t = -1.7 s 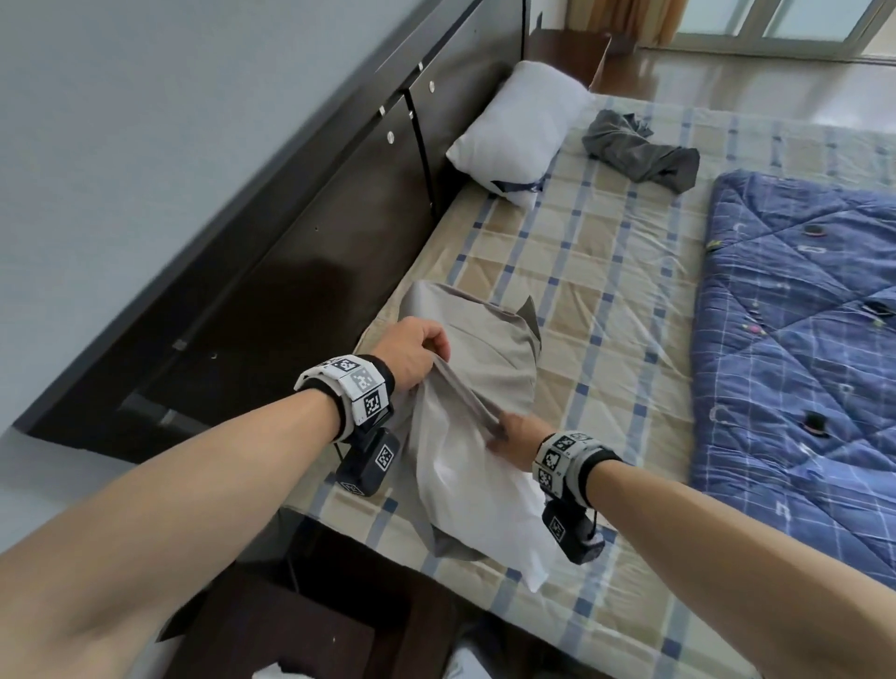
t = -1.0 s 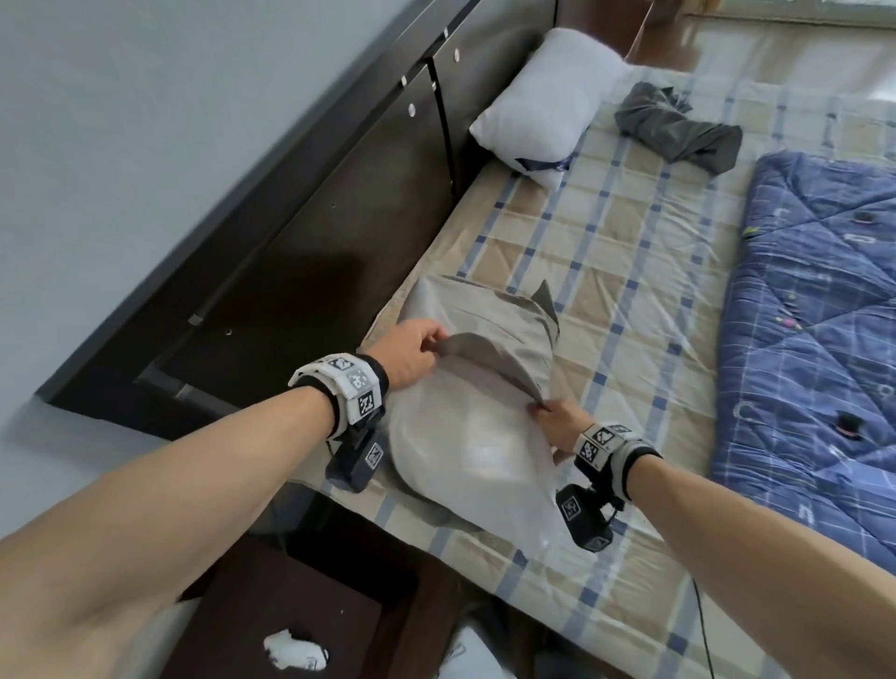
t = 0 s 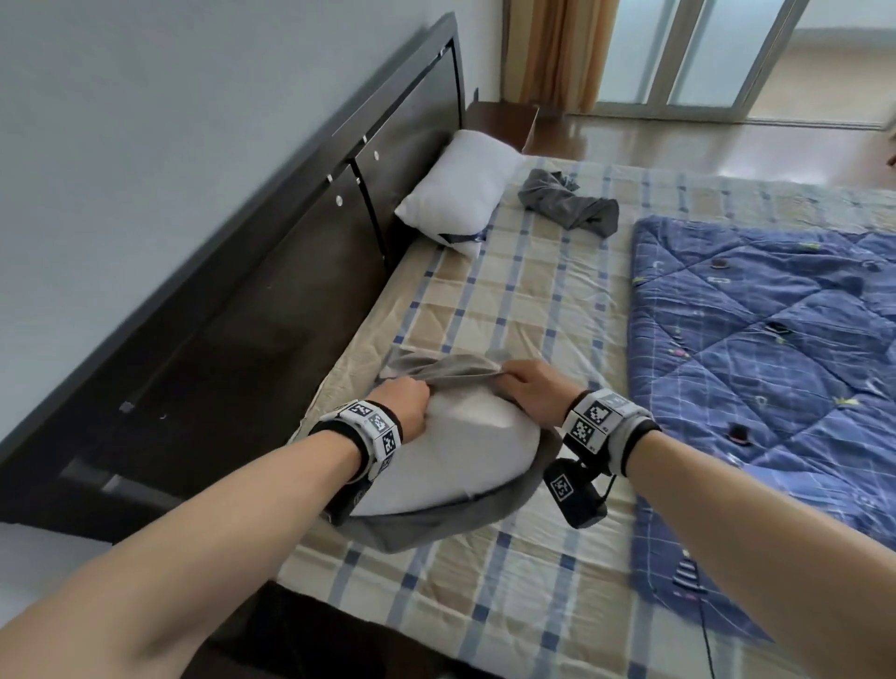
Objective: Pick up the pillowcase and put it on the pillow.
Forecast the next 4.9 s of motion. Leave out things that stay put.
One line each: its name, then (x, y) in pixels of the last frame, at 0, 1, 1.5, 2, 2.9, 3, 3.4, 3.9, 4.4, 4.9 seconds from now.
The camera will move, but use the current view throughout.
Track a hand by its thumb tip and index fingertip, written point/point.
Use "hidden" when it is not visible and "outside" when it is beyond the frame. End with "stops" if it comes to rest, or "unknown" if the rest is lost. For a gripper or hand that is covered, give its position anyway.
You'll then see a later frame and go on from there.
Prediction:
grey pillowcase: (451, 372) (483, 445) (492, 413) (495, 418) (429, 343) (431, 348) (464, 460) (414, 413) (475, 457) (479, 441)
white pillow: (451, 451) (418, 483) (430, 478) (428, 415) (443, 438) (435, 446) (416, 465) (436, 494) (446, 473) (456, 465)
left hand: (415, 412)/(418, 406) (464, 407)/(465, 398) (433, 392)/(412, 381) (383, 321)/(389, 335) (396, 289)/(387, 309) (383, 311)/(382, 328) (355, 470)/(349, 468) (390, 513)/(378, 524) (336, 415)/(350, 424) (388, 335)/(397, 349)
right hand: (498, 379)/(501, 396) (524, 343)/(502, 340) (505, 317)/(487, 319) (483, 277)/(475, 294) (496, 374)/(502, 368) (507, 344)/(503, 350) (487, 288)/(465, 292) (488, 305)/(470, 310) (513, 367)/(527, 388) (475, 501)/(510, 432)

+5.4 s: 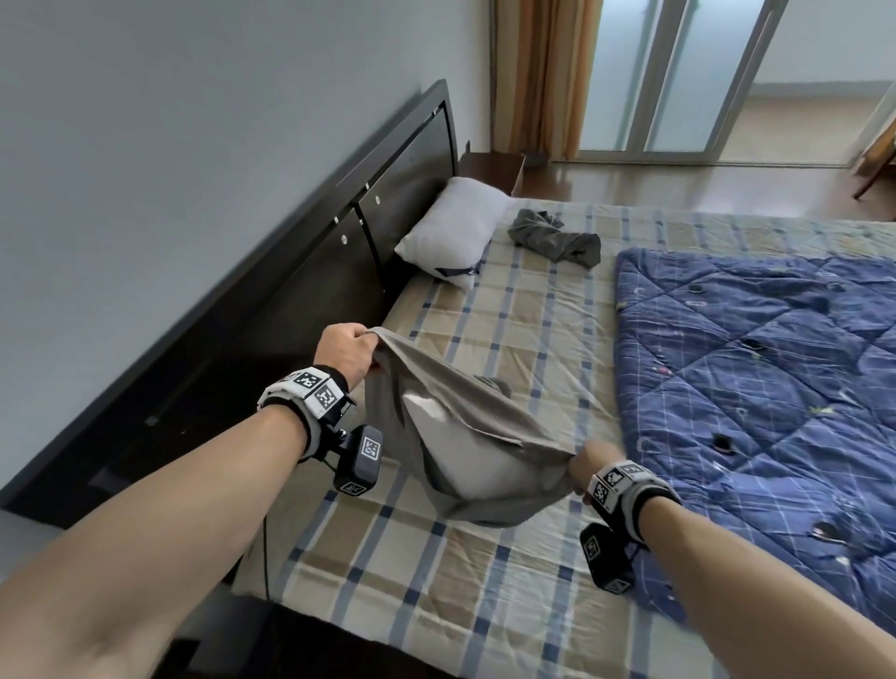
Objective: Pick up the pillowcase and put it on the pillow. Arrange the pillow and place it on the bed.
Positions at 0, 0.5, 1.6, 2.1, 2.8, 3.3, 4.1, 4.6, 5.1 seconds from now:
grey pillowcase: (469, 413) (458, 357) (454, 400) (452, 381) (412, 273) (388, 285) (413, 381) (419, 391) (416, 395)
white pillow: (462, 448) (405, 293) (382, 338) (400, 294) (380, 189) hidden hidden hidden hidden
left hand: (374, 338)/(366, 357) (293, 224)/(281, 240) (326, 387)/(323, 394) (268, 265)/(279, 276) (295, 144)/(308, 153) (273, 283)/(278, 288) (366, 432)/(356, 428) (347, 480)/(342, 479) (335, 471)/(335, 462)
right hand: (574, 462)/(577, 469) (560, 185)/(551, 197) (510, 236)/(507, 252) (521, 217)/(518, 242) (486, 122)/(479, 143) (457, 276)/(459, 287) (451, 430)/(464, 430) (464, 488)/(462, 492) (466, 467)/(470, 469)

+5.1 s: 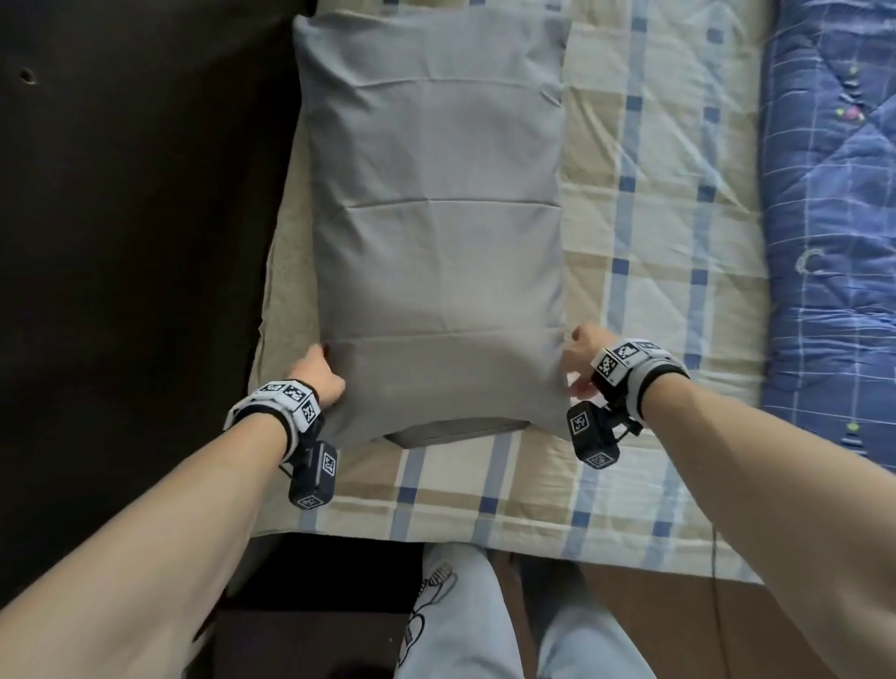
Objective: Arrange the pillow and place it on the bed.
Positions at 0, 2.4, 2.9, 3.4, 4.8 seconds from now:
grey pillowcase: (438, 231) (633, 212) (500, 52) (407, 92) (418, 275)
white pillow: hidden (885, 391) outside hidden hidden
left hand: (332, 386)/(324, 362) (581, 163)/(530, 138) unknown

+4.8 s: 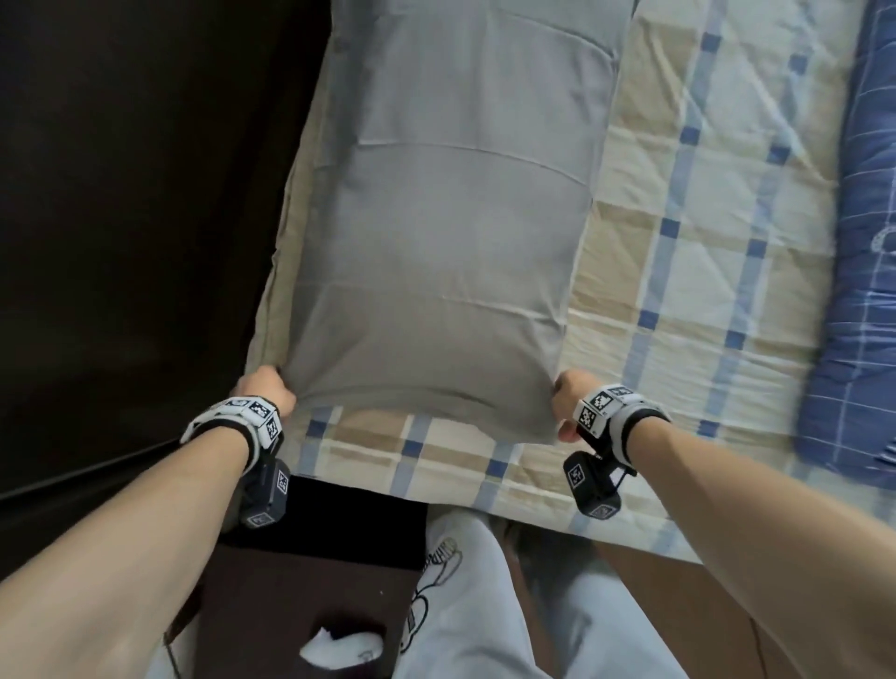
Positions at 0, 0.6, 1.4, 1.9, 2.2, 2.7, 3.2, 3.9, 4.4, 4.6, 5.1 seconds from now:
grey pillowcase: (448, 210) (454, 164) (434, 120) (427, 151) (422, 162) (419, 182) (422, 179) (422, 185) (421, 213) (415, 210) (420, 218)
left hand: (280, 398)/(276, 386) (387, 157)/(351, 182) (314, 185)/(281, 222) (299, 315)/(284, 303) (257, 354)/(248, 348) (279, 352)/(253, 325) (296, 353)/(299, 360) (270, 360)/(253, 342) (280, 363)/(274, 360) (299, 374)/(292, 367) (281, 384)/(265, 376)
right hand: (555, 411)/(554, 414) (511, 172)/(532, 200) (473, 243)/(494, 266) (500, 360)/(495, 359) (510, 378)/(506, 380) (518, 376)/(518, 376) (483, 374)/(482, 383) (529, 370)/(521, 380) (506, 390)/(496, 388) (489, 409)/(492, 401) (523, 417)/(519, 425)

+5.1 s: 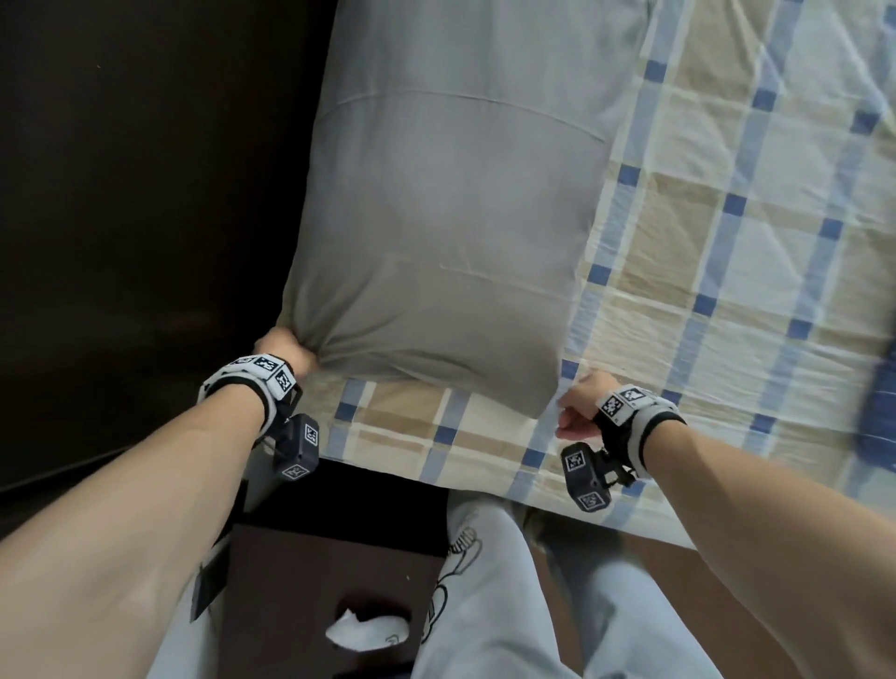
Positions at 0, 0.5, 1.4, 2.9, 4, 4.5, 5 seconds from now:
grey pillowcase: (459, 189) (458, 185) (465, 161) (468, 171) (462, 156) (474, 134) (538, 153)
left hand: (311, 365)/(293, 356) (336, 350)/(327, 340) (304, 343)/(295, 318) (386, 316)/(383, 306) (304, 298)/(330, 311) (334, 277)/(314, 298) (481, 366)/(450, 369)
right hand: (565, 407)/(562, 415) (524, 384)/(515, 381) (559, 362)/(559, 361) (541, 369)/(537, 375) (537, 346)/(534, 343) (547, 349)/(549, 337) (794, 408)/(778, 402)

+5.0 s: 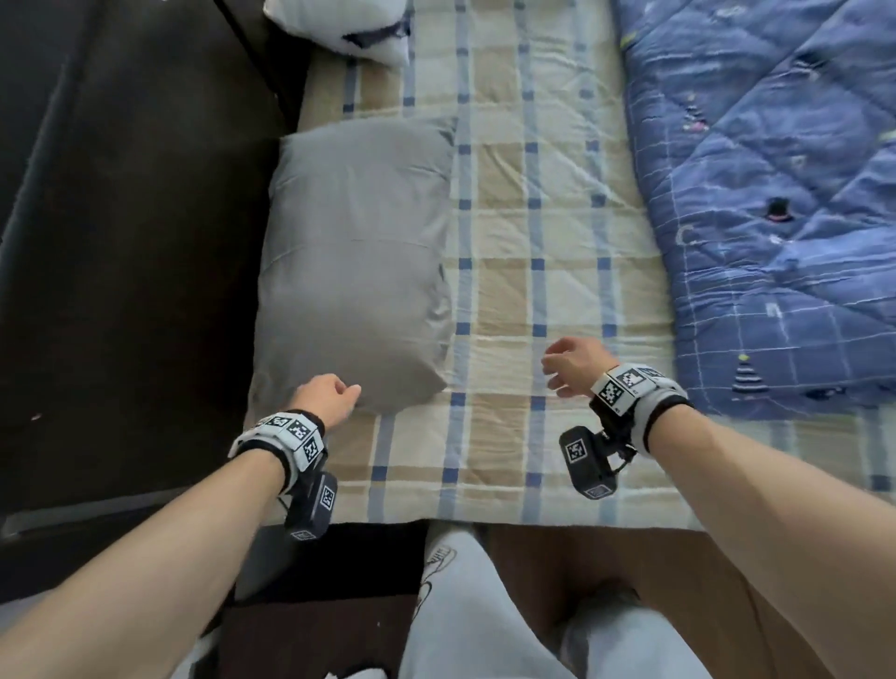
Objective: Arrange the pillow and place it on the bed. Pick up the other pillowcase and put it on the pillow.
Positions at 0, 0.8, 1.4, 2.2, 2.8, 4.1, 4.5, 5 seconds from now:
left hand: (358, 387)/(345, 397) outside unknown
right hand: (544, 364)/(541, 364) outside unknown

